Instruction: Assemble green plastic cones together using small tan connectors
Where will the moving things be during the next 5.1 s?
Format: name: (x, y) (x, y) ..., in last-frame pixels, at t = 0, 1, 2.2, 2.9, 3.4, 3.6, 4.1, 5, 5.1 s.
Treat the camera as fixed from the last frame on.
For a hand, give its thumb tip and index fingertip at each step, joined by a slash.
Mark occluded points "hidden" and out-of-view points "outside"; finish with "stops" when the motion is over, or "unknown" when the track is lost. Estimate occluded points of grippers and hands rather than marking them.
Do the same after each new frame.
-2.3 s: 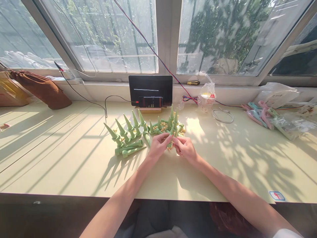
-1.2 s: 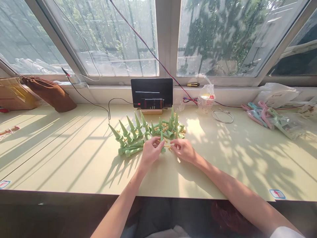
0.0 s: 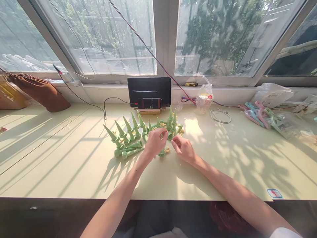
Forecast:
green plastic cone: (162, 149) (163, 145) (162, 147) (160, 141) (159, 139) (159, 140) (160, 140) stops
left hand: (166, 133)/(168, 135) (171, 140)/(172, 144) (165, 143)/(166, 149) (163, 137)/(167, 137) (162, 134)/(165, 133) (162, 134)/(165, 133) (163, 134)/(166, 133) (165, 136)/(167, 135) (165, 136)/(168, 135)

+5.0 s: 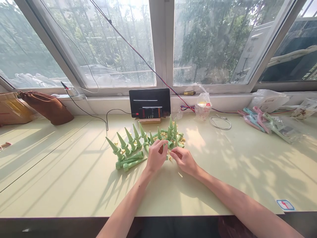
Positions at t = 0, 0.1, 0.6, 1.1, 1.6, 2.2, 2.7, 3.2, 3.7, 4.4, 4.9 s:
left hand: (167, 145)/(169, 144) (167, 145)/(170, 144) (167, 145)/(170, 144) (168, 146)/(171, 146) (166, 145)/(169, 144) (167, 145)/(170, 144) (168, 146)/(171, 145) (167, 146)/(171, 144) (169, 146)/(172, 145) (169, 147)/(172, 145) (170, 148)/(172, 153)
right hand: (171, 152)/(171, 157) (171, 152)/(173, 159) (171, 154)/(170, 155) (171, 152)/(175, 162) (170, 154)/(172, 158) (170, 153)/(171, 157) (171, 152)/(175, 162) (170, 154)/(173, 159) (171, 152)/(175, 163) (172, 152)/(174, 157) (172, 152)/(177, 160)

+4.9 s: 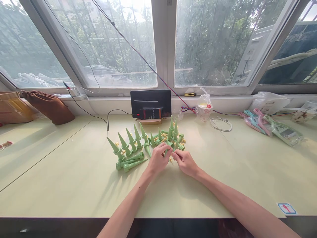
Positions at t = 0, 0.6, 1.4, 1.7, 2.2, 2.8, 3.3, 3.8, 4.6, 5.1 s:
left hand: (171, 149)/(172, 154) (170, 148)/(171, 152) (171, 149)/(173, 153) (171, 149)/(173, 153) (170, 148)/(172, 152) (170, 150)/(172, 154) (171, 150)/(173, 155) (170, 150)/(172, 155) (170, 147)/(172, 152) (168, 145)/(169, 141)
right hand: (173, 153)/(178, 161) (172, 154)/(171, 155) (174, 153)/(178, 161) (173, 152)/(177, 162) (172, 155)/(173, 158) (172, 157)/(176, 161) stops

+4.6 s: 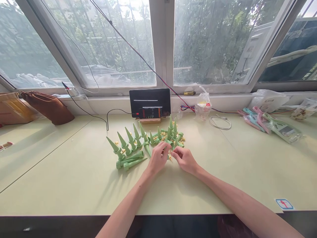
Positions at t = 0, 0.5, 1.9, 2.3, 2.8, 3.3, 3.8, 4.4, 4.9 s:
left hand: (169, 146)/(171, 150) (168, 144)/(169, 140) (169, 144)/(167, 141) (168, 143)/(167, 141) (167, 143)/(166, 140) (168, 144)/(167, 141) (168, 144)/(167, 142) (169, 144)/(167, 142) (172, 150)/(173, 147)

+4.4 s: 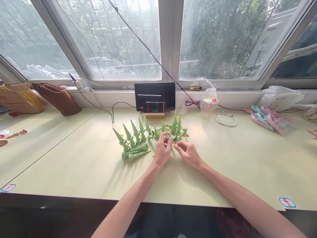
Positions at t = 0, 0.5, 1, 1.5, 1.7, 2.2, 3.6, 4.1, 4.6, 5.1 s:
green plastic cone: (170, 143) (171, 146) (170, 150) (170, 148) (171, 145) (172, 144) (166, 141) stops
green plastic cone: (151, 143) (151, 143) (151, 143) (151, 143) (151, 143) (151, 143) (150, 137) (151, 138) (153, 139) (154, 143)
left hand: (172, 138)/(171, 136) (175, 144)/(176, 141) (174, 153)/(173, 143) (171, 150)/(172, 142) (172, 146)/(173, 139) (171, 146)/(172, 140) (151, 139)/(150, 138) (152, 138)/(152, 135) (158, 136)/(156, 132) (158, 134)/(155, 131)
right hand: (175, 146)/(177, 150) (176, 144)/(176, 148) (174, 146)/(175, 148) (176, 143)/(176, 146) (177, 142)/(180, 148) (175, 145)/(177, 150) (175, 148)/(176, 152) (175, 149)/(175, 155) (174, 151)/(173, 155) (168, 142)/(166, 143)

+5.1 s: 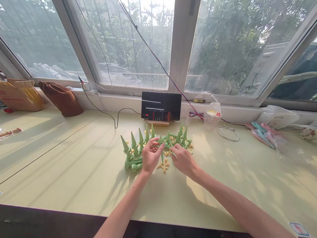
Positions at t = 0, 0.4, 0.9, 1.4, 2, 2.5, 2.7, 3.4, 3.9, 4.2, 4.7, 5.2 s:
green plastic cone: (162, 153) (161, 152) (161, 152) (161, 152) (162, 153) (162, 152) (162, 153) (164, 155) (167, 156) stops
left hand: (165, 144)/(160, 140) (163, 142)/(158, 140) (163, 142)/(158, 140) (163, 142)/(158, 140) (164, 143)/(159, 141) (164, 142)/(159, 141) (164, 143)/(159, 141) (167, 145)/(162, 143) (171, 147)/(166, 145) (171, 148)/(166, 145) stops
right hand: (173, 153)/(170, 153) (172, 156)/(169, 155) (172, 154)/(171, 158) (172, 157)/(169, 159) (171, 161)/(166, 159) (177, 165)/(170, 160) (176, 165)/(169, 161) (177, 169)/(173, 171) (182, 164)/(178, 162) (182, 163)/(177, 163) (177, 165)/(173, 168) (175, 165)/(175, 171)

